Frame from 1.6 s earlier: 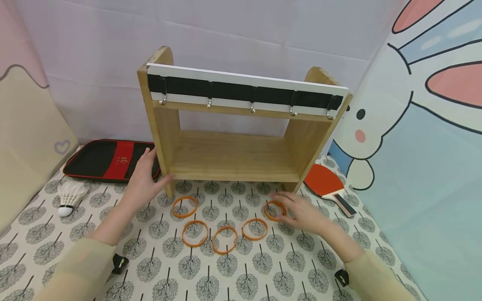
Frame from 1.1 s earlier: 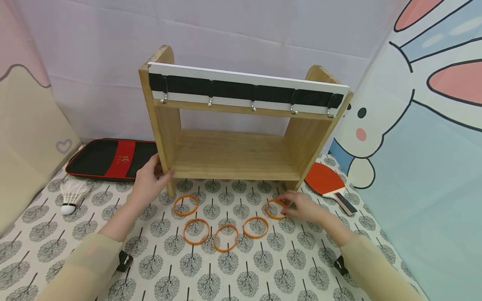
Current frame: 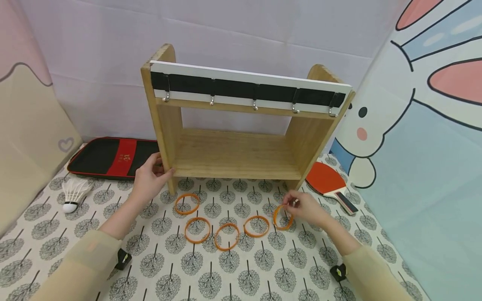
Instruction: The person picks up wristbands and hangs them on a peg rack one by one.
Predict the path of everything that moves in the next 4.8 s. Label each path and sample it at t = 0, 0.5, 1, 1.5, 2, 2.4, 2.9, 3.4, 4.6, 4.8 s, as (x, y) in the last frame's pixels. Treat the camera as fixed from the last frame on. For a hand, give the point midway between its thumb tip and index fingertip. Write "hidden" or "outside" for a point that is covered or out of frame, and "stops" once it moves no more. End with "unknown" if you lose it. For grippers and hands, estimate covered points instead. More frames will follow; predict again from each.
orange wristband: (283, 217) (270, 210) (255, 201) (220, 173) (191, 136) (176, 112) (168, 114) stops
right hand: (282, 208) (273, 199) (261, 193) (234, 168) (206, 135) (192, 115) (180, 118) (190, 131) (245, 206) (248, 212)

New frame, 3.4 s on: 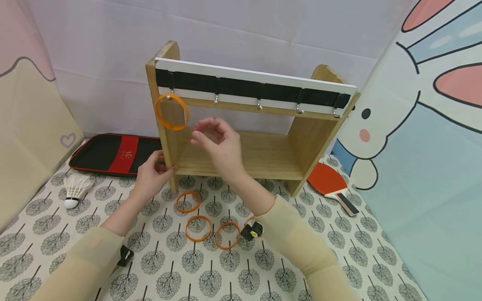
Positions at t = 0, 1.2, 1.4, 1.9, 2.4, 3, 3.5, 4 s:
orange wristband: (251, 222) (251, 222) (251, 222) (258, 226) (259, 225) (255, 214) (251, 183) (241, 147)
right hand: (194, 130) (246, 205) (250, 212) (254, 217) (254, 216) (252, 205) (251, 175) (244, 136)

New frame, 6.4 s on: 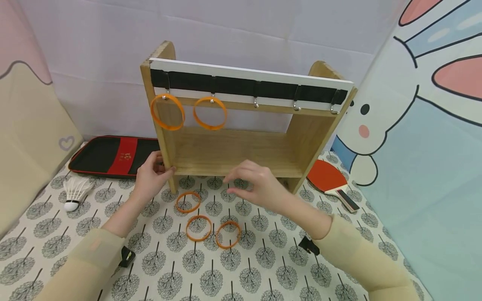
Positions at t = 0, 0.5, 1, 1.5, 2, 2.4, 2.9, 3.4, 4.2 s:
orange wristband: (228, 235) (228, 235) (228, 234) (235, 236) (235, 234) (239, 228) (244, 210) (253, 176) (254, 122)
right hand: (224, 188) (229, 213) (230, 225) (231, 223) (233, 222) (237, 217) (248, 200) (262, 166) (272, 114)

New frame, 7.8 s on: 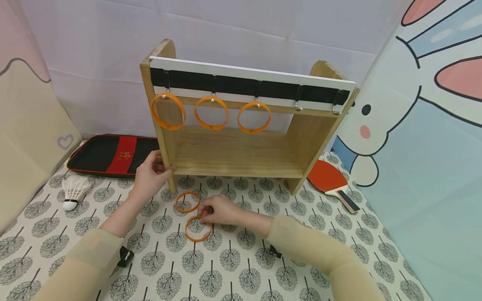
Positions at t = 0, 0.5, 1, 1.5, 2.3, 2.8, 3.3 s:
orange wristband: (198, 228) (200, 228) (209, 226) (218, 218) (249, 186) (284, 147) (298, 120)
right hand: (198, 220) (200, 217) (208, 215) (217, 207) (255, 171) (299, 135) (315, 114)

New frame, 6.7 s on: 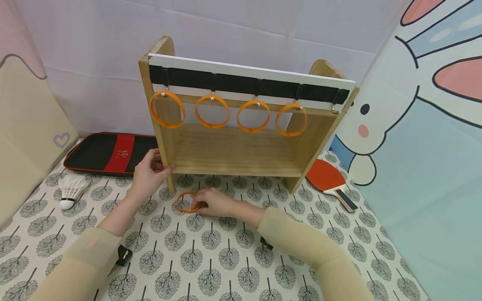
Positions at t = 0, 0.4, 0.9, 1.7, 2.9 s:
orange wristband: (189, 202) (192, 204) (202, 209) (232, 206) (300, 161)
right hand: (193, 213) (196, 212) (204, 213) (231, 207) (308, 151)

